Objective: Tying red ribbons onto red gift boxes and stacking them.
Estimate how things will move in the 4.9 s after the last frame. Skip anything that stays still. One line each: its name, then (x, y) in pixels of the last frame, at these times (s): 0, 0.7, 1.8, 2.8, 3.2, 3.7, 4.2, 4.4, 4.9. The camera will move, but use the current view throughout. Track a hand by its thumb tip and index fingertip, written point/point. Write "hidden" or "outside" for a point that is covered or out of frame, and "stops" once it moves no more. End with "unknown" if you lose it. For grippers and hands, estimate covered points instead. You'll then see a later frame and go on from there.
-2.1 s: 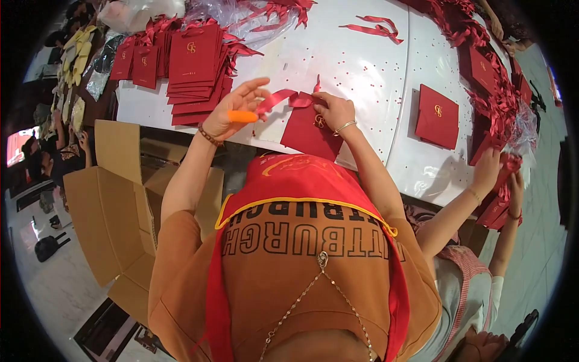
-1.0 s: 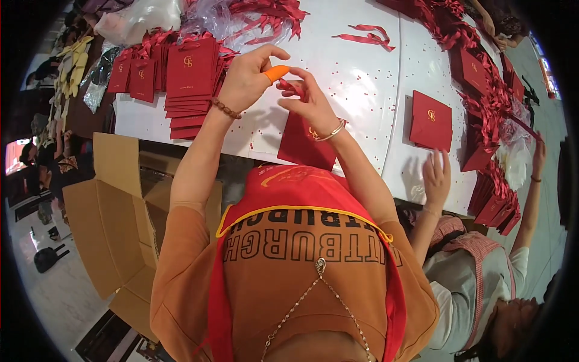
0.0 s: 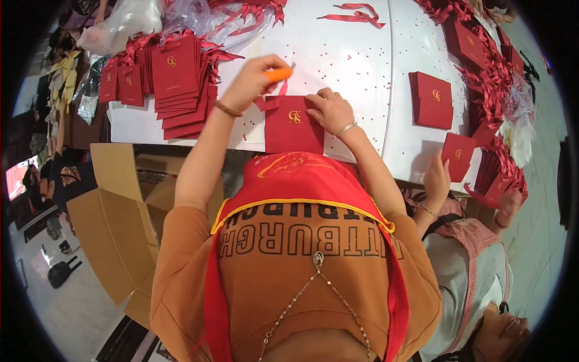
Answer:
red paper gift bag with gold logo: (294, 125) (300, 126) (300, 125) (299, 124) (298, 128) (295, 127) (293, 127) (294, 126) (289, 103)
red satin ribbon: (271, 96) (292, 91) (281, 99) (285, 98) (298, 123) (291, 128) (291, 130) (291, 127) (318, 96)
left hand: (285, 73)/(286, 76) (301, 97)/(299, 95) (311, 111)/(314, 99) (311, 107)/(314, 99) (313, 99)/(307, 95) (312, 95)/(307, 97) (317, 91)/(308, 98) (313, 79)/(301, 83) (304, 81)/(323, 79)
right hand: (311, 110)/(311, 97) (321, 112)/(323, 107) (322, 113)/(319, 105) (319, 111)/(315, 101) (321, 112)/(323, 102) (317, 113)/(320, 105) (316, 114)/(318, 104) (317, 117)/(318, 106) (326, 106)/(329, 99)

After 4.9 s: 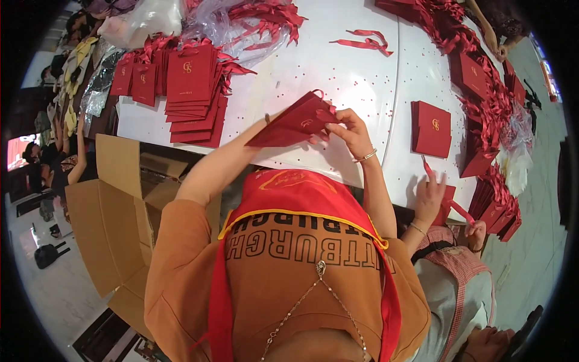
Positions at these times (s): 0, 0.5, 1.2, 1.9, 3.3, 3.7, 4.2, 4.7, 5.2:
red paper gift bag with gold logo: (294, 122) (317, 143) (314, 144) (313, 147) (318, 146) (317, 147) (317, 151) stops
red satin ribbon: (322, 118) (305, 114) (305, 116) (303, 117) (318, 106) (317, 103) (310, 103) (310, 103) (319, 105)
red satin ribbon: hidden hidden (278, 55) (274, 85) (267, 156) (269, 155) (275, 155) stops
left hand: (311, 102)/(329, 101) (292, 73)/(294, 61) (278, 84)/(275, 84) (272, 127)/(276, 124) (302, 125)/(303, 124) (304, 124)/(304, 122) (305, 126)/(305, 122) (307, 126)/(306, 121) (310, 125)/(307, 118)
right hand: (330, 128)/(332, 122) (346, 120)/(346, 119) (313, 127)/(314, 123) (312, 124)/(317, 115) (317, 107)/(316, 112) (319, 120)/(320, 108) (317, 127)/(313, 104) (319, 127)/(314, 106) (320, 132)/(321, 121)

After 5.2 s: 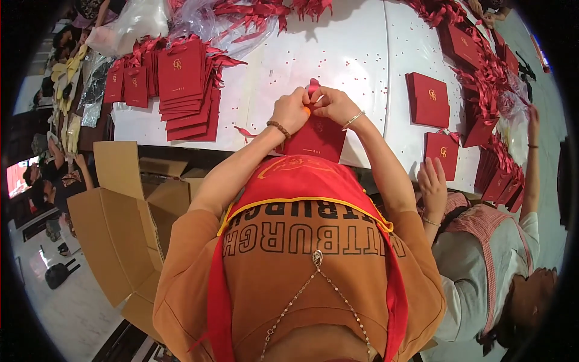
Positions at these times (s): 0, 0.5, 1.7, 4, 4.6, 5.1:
red paper gift bag with gold logo: (315, 134) (312, 133) (316, 122) (306, 129) stops
red satin ribbon: (276, 142) (290, 126) (301, 113) (297, 95) (286, 107) (286, 104)
left hand: (306, 108)/(302, 100) (306, 100)/(300, 99) (287, 130)/(289, 104) (311, 109)/(312, 105) (314, 116)/(310, 122) (319, 107)/(309, 102)
right hand: (316, 113)/(316, 103) (311, 116)/(312, 106) (320, 101)/(321, 90) (325, 116)/(329, 111) (325, 115)/(324, 108) (323, 115)/(321, 109)

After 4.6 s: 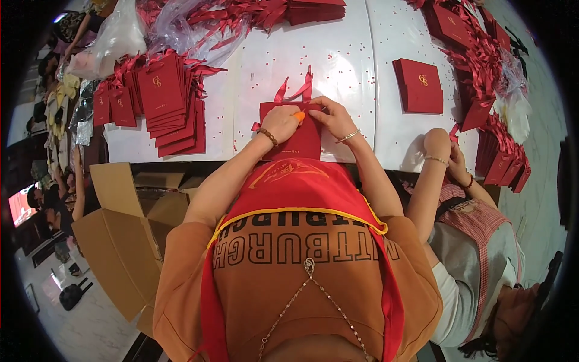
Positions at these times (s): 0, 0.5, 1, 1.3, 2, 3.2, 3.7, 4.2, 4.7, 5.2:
red paper gift bag with gold logo: (291, 132) (291, 131) (287, 131) (286, 135) (287, 135) (290, 114) (279, 109) (147, 80) (177, 100) hidden
red satin ribbon: (271, 109) (270, 106) (277, 123) (280, 118) (280, 122) (298, 77) (285, 72) (133, 48) (169, 73) hidden
stack of red gift bags with ribbons: (171, 104) (171, 104) (171, 104) (171, 104) (171, 104) (171, 104) (171, 104) (171, 104) (171, 104) (193, 130)
left hand: (301, 115)/(298, 122) (304, 106)/(294, 101) (301, 108)/(293, 112) (291, 85)/(289, 86) (293, 88)/(295, 92) (255, 60)/(263, 63) (263, 106)/(259, 90) (139, 97)/(136, 86) (166, 109)/(154, 105) (191, 134)/(183, 129)
right hand: (312, 113)/(310, 105) (310, 113)/(307, 106) (301, 118)/(306, 108) (302, 116)/(306, 111) (304, 119)/(307, 112) (311, 107)/(317, 90) (300, 76)/(307, 73) (212, 57)/(217, 52) (180, 79)/(186, 65) (204, 102)/(207, 83)

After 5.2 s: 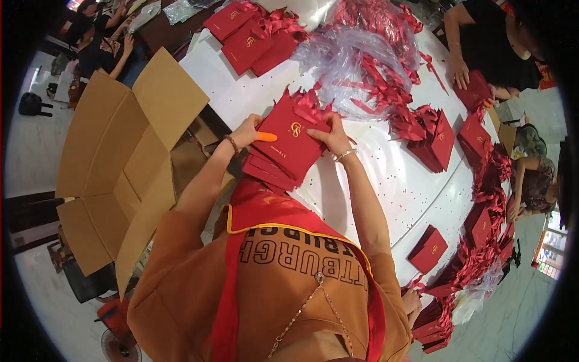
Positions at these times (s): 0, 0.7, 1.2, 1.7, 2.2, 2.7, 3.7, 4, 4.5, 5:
stack of red gift bags with ribbons: (288, 145) (287, 169) (380, 189) (381, 198) (365, 182) (363, 184) (369, 193) (369, 195) (371, 197) (359, 186)
left hand: (274, 137)/(267, 122) (264, 168)/(265, 144) (341, 170)/(374, 149) (343, 185)/(386, 156) (337, 188)/(347, 128) (345, 167)/(349, 121) (343, 178)/(377, 151) (341, 181)/(373, 156) (346, 183)/(368, 169) (330, 122)/(355, 123)
right hand: (309, 130)/(322, 117) (298, 172)/(306, 145) (347, 211)/(370, 189) (377, 180)/(393, 162) (379, 170)/(383, 160) (346, 194)/(383, 174) (373, 176)/(386, 167) (376, 173)/(383, 168) (355, 192)/(378, 175) (348, 194)/(377, 175)

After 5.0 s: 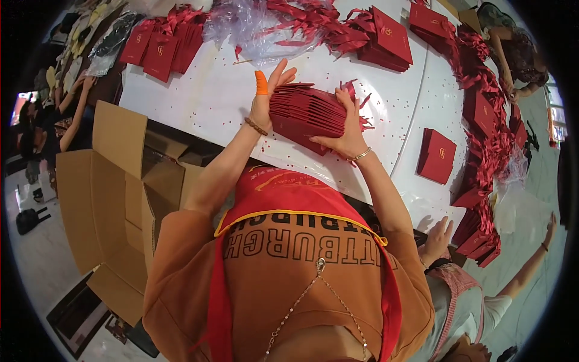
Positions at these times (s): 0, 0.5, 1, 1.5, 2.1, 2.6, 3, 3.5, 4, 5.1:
stack of red gift bags with ribbons: (306, 116) (320, 120) (315, 115) (313, 115) (304, 107) (301, 107) (299, 103) (297, 123) (294, 148) (292, 152)
left hand: (253, 72)/(286, 61) (310, 122)/(324, 99) (306, 115)/(311, 101) (304, 116)/(310, 102) (291, 110)/(296, 93) (289, 112)/(293, 92) (291, 101)/(293, 81) (282, 114)/(292, 105) (266, 136)/(280, 131) (267, 140)/(280, 132)
right hand: (316, 133)/(335, 99) (319, 126)/(336, 103) (320, 142)/(334, 95) (322, 127)/(327, 100) (324, 113)/(324, 104) (319, 108)/(318, 104) (375, 96)/(400, 87) (343, 115)/(347, 89) (327, 148)/(315, 106) (327, 129)/(326, 116)

